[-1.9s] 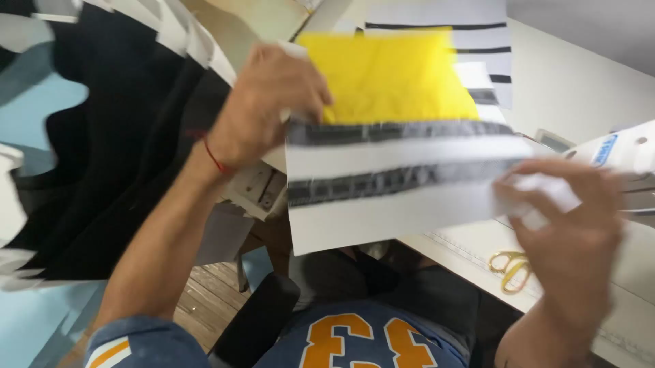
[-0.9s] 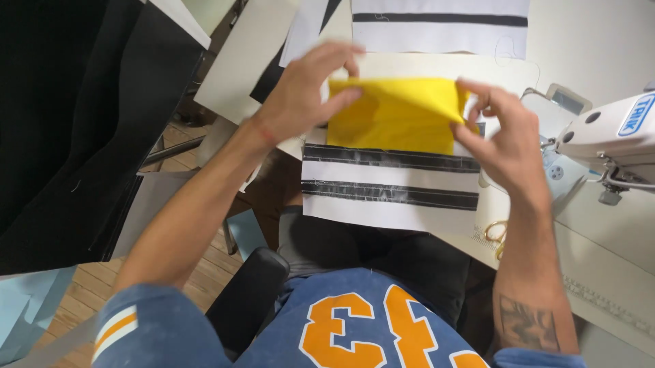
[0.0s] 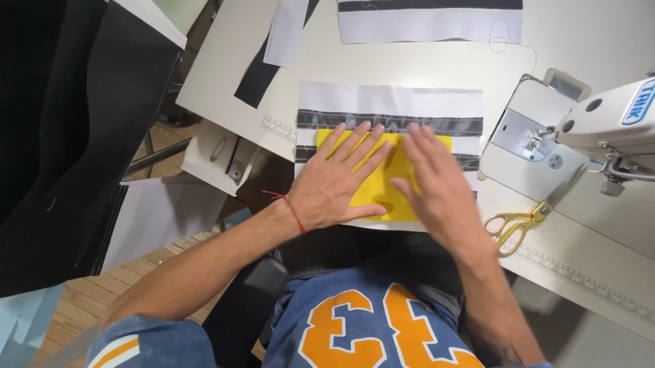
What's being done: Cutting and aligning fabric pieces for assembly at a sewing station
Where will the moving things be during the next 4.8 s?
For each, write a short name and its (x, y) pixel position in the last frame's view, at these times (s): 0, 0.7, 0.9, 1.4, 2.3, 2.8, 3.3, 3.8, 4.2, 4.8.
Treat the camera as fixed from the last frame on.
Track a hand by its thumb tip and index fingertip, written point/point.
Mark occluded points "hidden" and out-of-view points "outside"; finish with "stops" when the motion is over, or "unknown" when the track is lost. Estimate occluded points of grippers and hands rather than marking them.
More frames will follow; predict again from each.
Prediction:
white black-striped fabric panel with yellow pocket piece: (389, 155) (391, 156) (394, 157) (390, 161) (392, 165) (392, 166) (388, 173) (399, 181) (403, 193) (425, 228)
left hand: (389, 216)/(392, 146) (377, 217)/(388, 161) (364, 223)/(380, 172) (342, 227)/(374, 175) (339, 195)/(348, 143) (399, 210)/(400, 178) (424, 246)/(432, 230) (433, 246)/(442, 231) (426, 251)/(440, 241) (435, 263)/(442, 265)
right hand: (388, 179)/(400, 136) (382, 199)/(397, 146) (385, 218)/(396, 146) (402, 219)/(438, 131) (402, 193)/(443, 140) (428, 221)/(451, 198) (476, 192)/(465, 170) (487, 194)/(451, 172) (511, 208)/(467, 191) (451, 291)/(431, 243)

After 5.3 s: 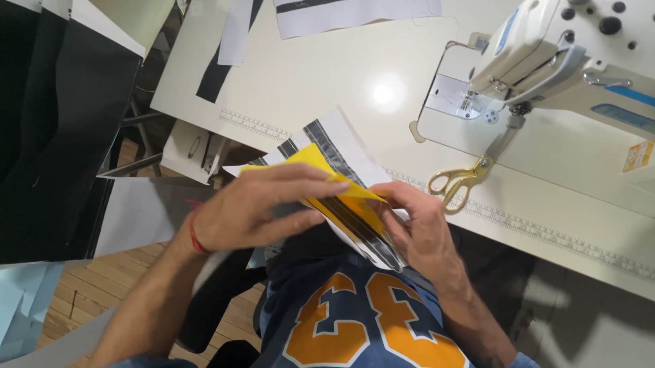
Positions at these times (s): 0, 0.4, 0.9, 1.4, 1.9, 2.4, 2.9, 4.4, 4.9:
white black-striped fabric panel with yellow pocket piece: (333, 179) (331, 183) (366, 161) (369, 157) (368, 165) (379, 174) (383, 211) (363, 200) (364, 200)
left hand: (319, 213)/(341, 192) (376, 118)/(395, 117) (414, 113)/(430, 107) (394, 146)/(409, 136) (352, 147)/(359, 144) (385, 194)/(381, 173) (381, 211)/(379, 184) (370, 203)/(355, 187) (372, 193)/(367, 182)
right hand: (377, 201)/(362, 194) (363, 207)/(362, 185) (382, 189)/(392, 161) (399, 170)/(419, 159) (405, 177)/(410, 176) (400, 164)/(439, 153) (391, 170)/(418, 145) (379, 200)/(386, 189) (379, 195)/(388, 183)

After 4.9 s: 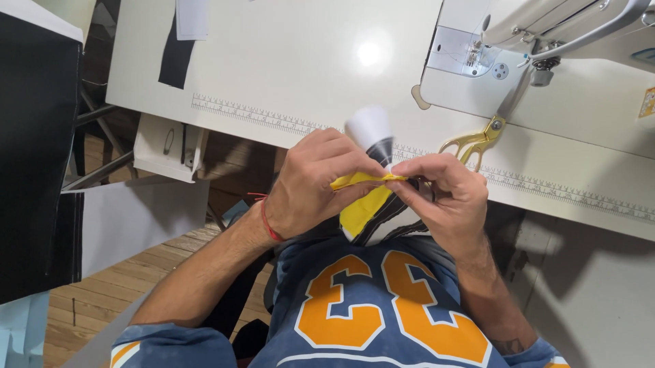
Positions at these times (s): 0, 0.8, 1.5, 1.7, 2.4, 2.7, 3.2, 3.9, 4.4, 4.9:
white black-striped fabric panel with yellow pocket piece: (377, 192) (389, 189) (385, 207) (385, 206) (366, 157) (347, 107) (372, 112) (380, 105) (382, 117) (382, 134)
left hand: (386, 185)/(379, 174) (392, 173)/(397, 173) (389, 173)/(383, 165) (387, 170)/(379, 138) (337, 98)/(329, 55) (407, 40)/(409, 32) (451, 51)/(438, 48) (446, 97)/(454, 80) (442, 124)/(449, 98) (442, 153)/(447, 122)
right hand: (391, 183)/(400, 170) (400, 180)/(404, 185) (384, 179)/(388, 156) (382, 177)/(390, 151) (405, 146)/(415, 137) (402, 117)/(414, 122) (442, 118)/(447, 124) (443, 116)/(449, 107) (445, 136)/(454, 117) (418, 174)/(450, 145)

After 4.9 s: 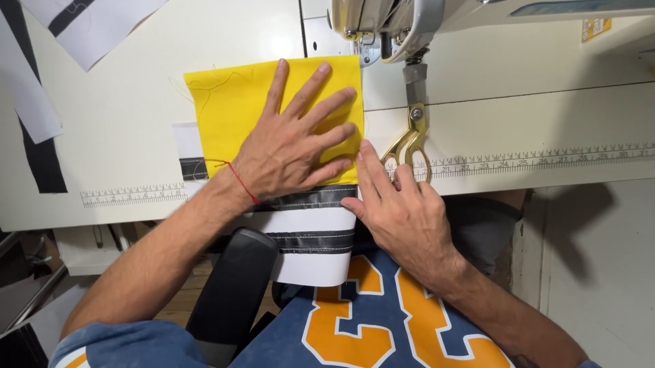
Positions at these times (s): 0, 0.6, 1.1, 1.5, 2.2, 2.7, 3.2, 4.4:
left hand: (354, 168)/(349, 129) (359, 158)/(354, 121) (355, 157)/(346, 124) (356, 154)/(354, 115) (355, 150)/(347, 118) (354, 155)/(347, 122) (353, 154)/(348, 122) (350, 158)/(346, 123)
right hand: (338, 198)/(361, 155) (378, 109)/(367, 58) (389, 75)/(458, 86) (365, 107)/(359, 59) (365, 107)/(367, 56) (445, 46)/(454, 43) (430, 25)/(445, 22) (599, 100)/(624, 85)

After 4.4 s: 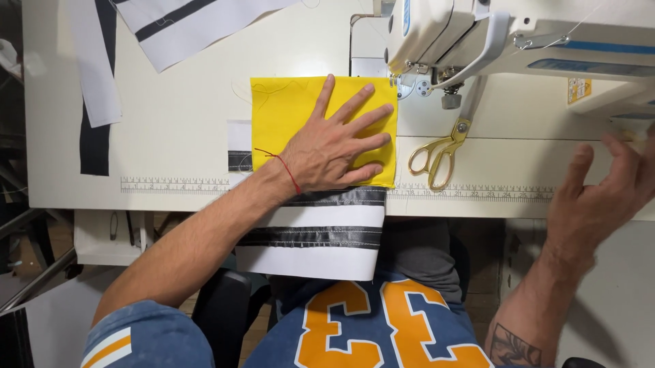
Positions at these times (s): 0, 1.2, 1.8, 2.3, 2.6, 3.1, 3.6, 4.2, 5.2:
white black-striped fabric panel with yellow pocket piece: (317, 179) (322, 172) (330, 163) (338, 154) (337, 158) (336, 158) (336, 155) (330, 156) (320, 162)
left hand: (383, 173)/(380, 144) (387, 172)/(386, 137) (389, 165)/(387, 138) (404, 181)/(393, 166) (402, 168)/(390, 166) (390, 177)/(386, 174) (384, 182)/(390, 171) (382, 187)/(388, 169) (369, 201)/(390, 170)
right hand: (588, 145)/(605, 138) (391, 176)/(401, 170) (393, 166)/(399, 174) (371, 209)/(387, 198) (372, 212)/(386, 198) (374, 203)/(401, 203) (371, 212)/(398, 181) (370, 216)/(397, 178) (371, 217)/(395, 182)

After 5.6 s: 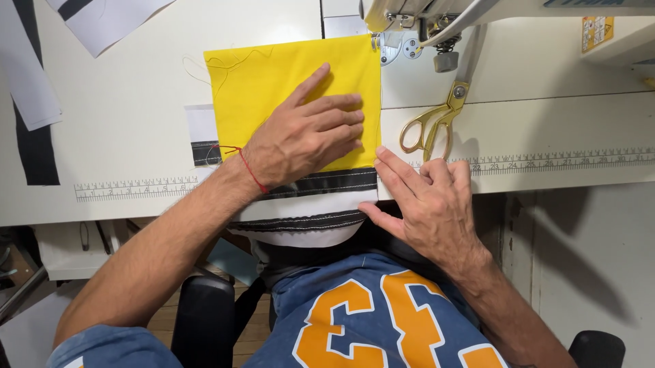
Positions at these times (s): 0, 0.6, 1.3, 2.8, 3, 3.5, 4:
white black-striped fabric panel with yellow pocket piece: (293, 145) (296, 137) (296, 140) (295, 102) (294, 98) (291, 90) (287, 79)
left hand: (365, 146)/(360, 132) (366, 143)/(361, 124) (361, 128)/(363, 104) (357, 83)/(374, 55) (359, 74)/(368, 50) (357, 64)/(358, 43) (352, 48)/(337, 35)
right hand: (356, 202)/(382, 160) (359, 199)/(383, 160) (354, 189)/(383, 142) (348, 148)/(382, 99) (347, 145)/(381, 94) (347, 134)/(380, 82) (350, 118)/(380, 63)

